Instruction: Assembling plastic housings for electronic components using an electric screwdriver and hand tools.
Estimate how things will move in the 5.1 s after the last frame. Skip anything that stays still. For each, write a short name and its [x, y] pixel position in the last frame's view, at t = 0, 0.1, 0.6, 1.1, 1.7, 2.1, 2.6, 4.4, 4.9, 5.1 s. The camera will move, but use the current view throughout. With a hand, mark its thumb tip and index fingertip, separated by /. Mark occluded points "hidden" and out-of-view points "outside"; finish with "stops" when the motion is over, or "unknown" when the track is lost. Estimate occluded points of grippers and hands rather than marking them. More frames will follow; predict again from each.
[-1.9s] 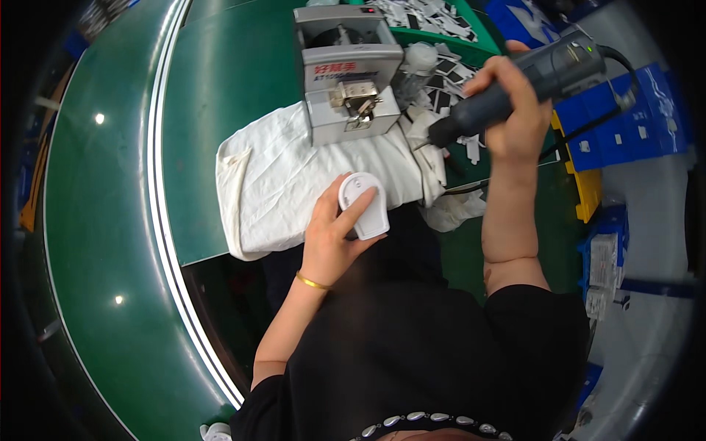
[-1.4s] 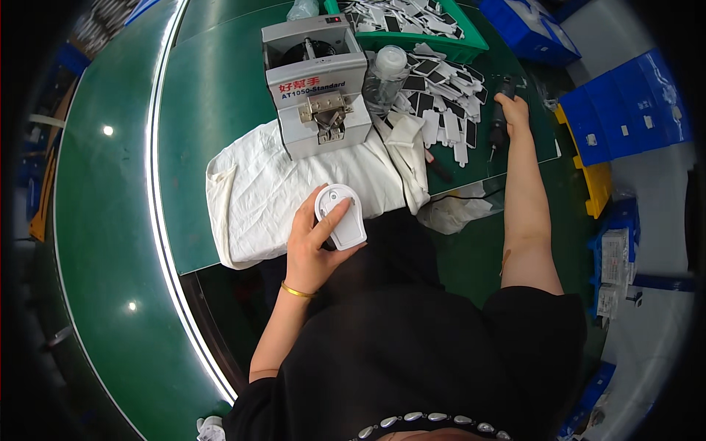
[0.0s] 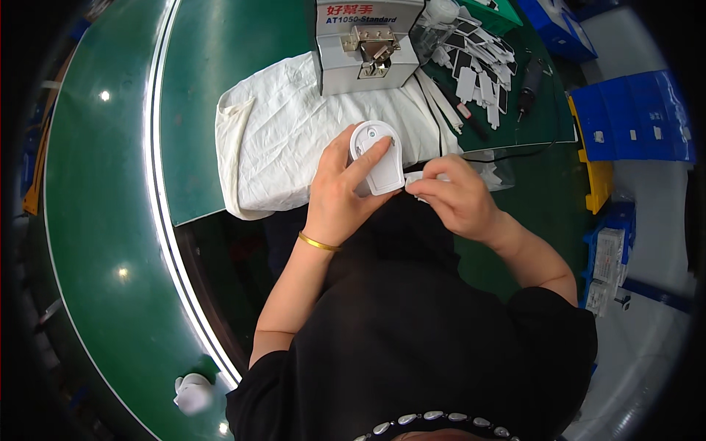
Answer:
small white wiping cloth: [418, 182] [412, 191] [422, 211] [420, 210] [419, 214] [416, 216] [428, 208] [416, 216] [425, 206] [423, 210]
right hand: [418, 196]/[410, 189] [414, 197]/[408, 190] [405, 199]/[403, 188] [401, 189]/[404, 183] [404, 196]/[407, 193] [401, 189]/[403, 184] [411, 182]/[412, 176] [399, 189]/[402, 184] stops

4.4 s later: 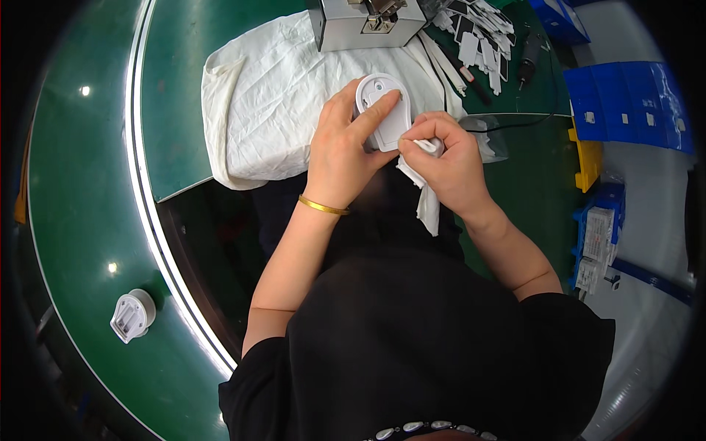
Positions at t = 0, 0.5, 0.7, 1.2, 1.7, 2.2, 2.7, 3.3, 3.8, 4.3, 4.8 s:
small white wiping cloth: [421, 180] [431, 169] [429, 173] [429, 174] [431, 176] [424, 170] [428, 162] [426, 140] [418, 165] [415, 161] [422, 177]
right hand: [403, 150]/[407, 145] [409, 149]/[411, 142] [408, 151]/[410, 145] [410, 152]/[411, 147] [408, 147]/[413, 143] [408, 140]/[411, 133] [413, 141]/[413, 133] [404, 123]/[405, 113] [402, 131]/[404, 124] [401, 137]/[403, 129] [408, 150]/[408, 143]

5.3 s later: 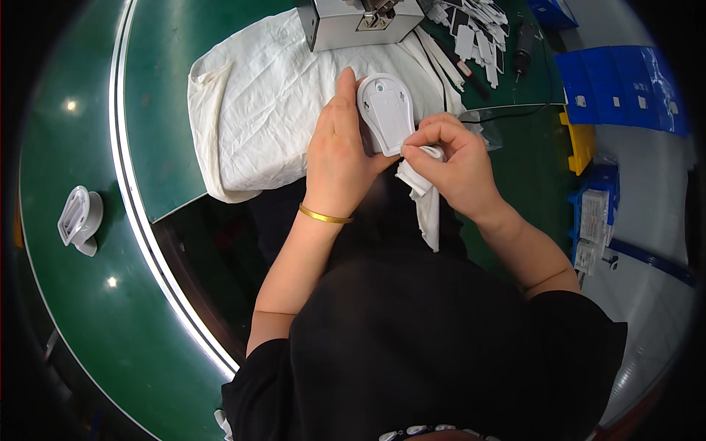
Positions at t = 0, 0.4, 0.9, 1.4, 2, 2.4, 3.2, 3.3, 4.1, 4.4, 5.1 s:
white plastic housing: [385, 114] [387, 109] [388, 110] [381, 101] [368, 106] [325, 100] hidden hidden hidden hidden hidden
white plastic housing: [81, 217] [81, 217] [81, 217] [81, 217] [81, 217] [81, 217] [81, 217] [81, 217] [82, 113] [81, 91] [368, 97]
small white wiping cloth: [421, 185] [422, 184] [422, 185] [418, 175] [462, 99] [447, 42] stops
white battery cover: hidden hidden hidden hidden hidden hidden hidden hidden hidden [473, 40] [447, 103]
left hand: [393, 149]/[348, 69] [394, 146]/[345, 67] [393, 146]/[346, 68] [388, 145]/[343, 68] [387, 151]/[343, 67] [378, 157]/[270, 69] [87, 85]/[73, 97] [88, 90]/[73, 107] [89, 149]/[73, 153] [91, 128]/[60, 111] [385, 139]/[367, 47]
right hand: [407, 154]/[408, 147] [407, 147]/[409, 142] [405, 151]/[407, 147] [405, 139]/[406, 133] [450, 60]/[448, 47] [406, 126]/[385, 83] [365, 145]/[344, 111] [369, 152]/[350, 125] [452, 88]/[452, 86] [468, 43]/[481, 34] [465, 93]/[453, 55]

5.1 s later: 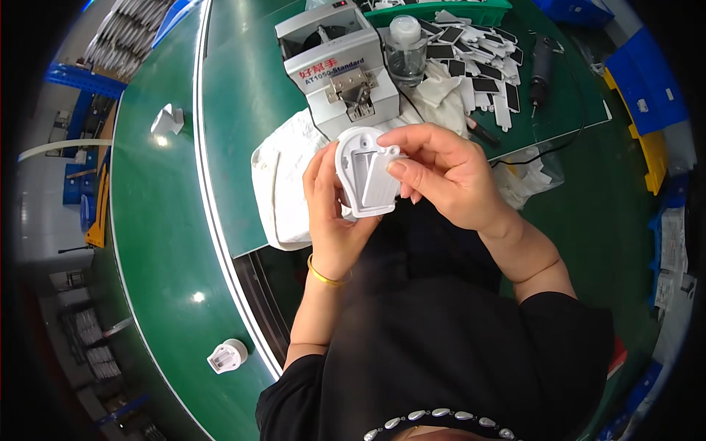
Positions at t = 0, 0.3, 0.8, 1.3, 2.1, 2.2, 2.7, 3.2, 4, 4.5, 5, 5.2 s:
black electric screwdriver: [541, 72] [541, 72] [541, 72] [541, 72] [541, 72] [541, 72] [536, 62] [311, 16] [337, 70] [329, 81] [312, 102] [287, 91]
white plastic housing: [366, 171] [367, 177] [365, 180] [374, 181] [393, 177] [387, 177] [382, 177] [378, 183] [373, 186] stops
white battery cover: [382, 179] [381, 188] [376, 190] [383, 193] [395, 184] [390, 186] [395, 190] [401, 195] stops
left hand: [379, 203]/[338, 144] [385, 206]/[348, 152] [389, 205]/[349, 158] [387, 205]/[350, 155] [412, 209]/[368, 145] [408, 213]/[354, 146] [407, 217]/[395, 166] [414, 221]/[405, 179] [412, 215]/[402, 178] unknown
right hand: [398, 165]/[383, 139] [389, 178]/[375, 154] [383, 180]/[371, 130] [390, 178]/[391, 115] [464, 98]/[472, 64] [513, 58]/[536, 45] [544, 52]/[524, 38] [315, 42]/outside [345, 123]/[344, 51] [349, 131]/[346, 73] [341, 147]/[331, 91] [334, 152]/[320, 90]

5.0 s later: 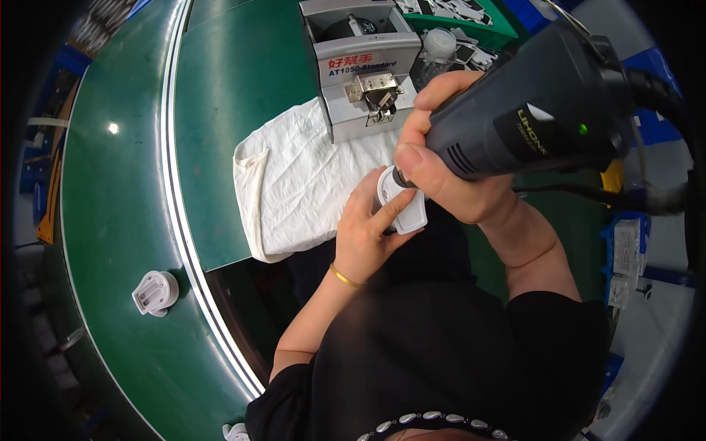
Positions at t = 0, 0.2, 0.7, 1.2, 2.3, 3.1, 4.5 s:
black electric screwdriver: [513, 119] [533, 106] [644, 105] [534, 103] [546, 107] stops
white plastic housing: [402, 201] [405, 203] [488, 225] [321, 242] [114, 113] stops
white plastic housing: [156, 292] [156, 292] [156, 292] [156, 292] [142, 249] [306, 164] [415, 193]
white battery cover: hidden hidden hidden hidden [472, 69] [508, 79] [409, 200]
left hand: [410, 227]/[411, 190] [409, 230]/[409, 192] [405, 222]/[420, 192] [300, 198]/[298, 170] [149, 270]/[133, 250] [346, 210]/[267, 129] [421, 222]/[375, 151]
right hand: [400, 155]/[410, 90] [394, 158]/[402, 85] [473, 90]/[480, 44] [524, 83]/[527, 84] [466, 72]/[474, 64] [502, 95]/[496, 64] [413, 198]/[408, 135]

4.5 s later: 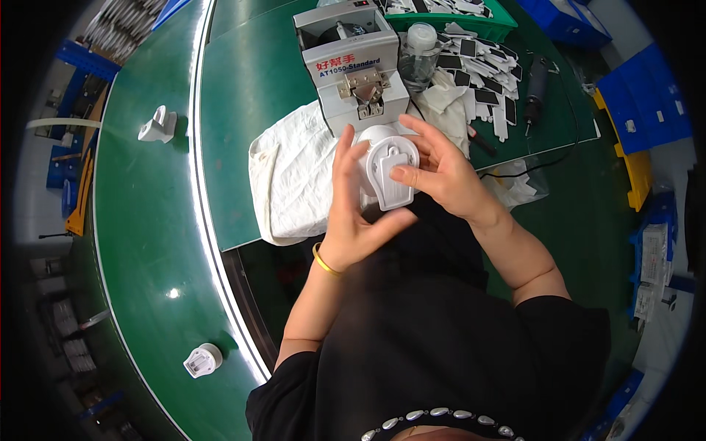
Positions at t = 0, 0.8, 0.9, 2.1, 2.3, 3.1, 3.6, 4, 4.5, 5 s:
black electric screwdriver: [535, 90] [535, 90] [536, 84] [324, 15] [354, 17] [405, 85] [407, 79] [524, 47] [539, 87] [540, 90]
white plastic housing: [389, 168] [387, 179] [388, 178] [397, 186] [397, 184] [396, 185] [396, 186] [388, 182] [191, 165] [164, 166]
white battery cover: [394, 179] [390, 186] [391, 186] [402, 193] [402, 192] [402, 193] [402, 194] [393, 189] hidden hidden
left hand: [405, 198]/[357, 135] [410, 217]/[366, 140] [408, 215]/[364, 140] [411, 217]/[405, 175] [412, 212]/[405, 173] [410, 212]/[402, 173] [410, 213]/[402, 175] [395, 212]/[414, 195] [206, 179]/[186, 179] [171, 195]/[147, 201]
right hand: [395, 175]/[392, 122] [512, 64]/[536, 54] [516, 69]/[540, 62] [307, 29]/outside [349, 46]/[361, 5] [372, 125]/[381, 67] [364, 129]/[373, 73] [499, 28]/[512, 20] [534, 68]/[536, 71] [531, 65]/[543, 63]

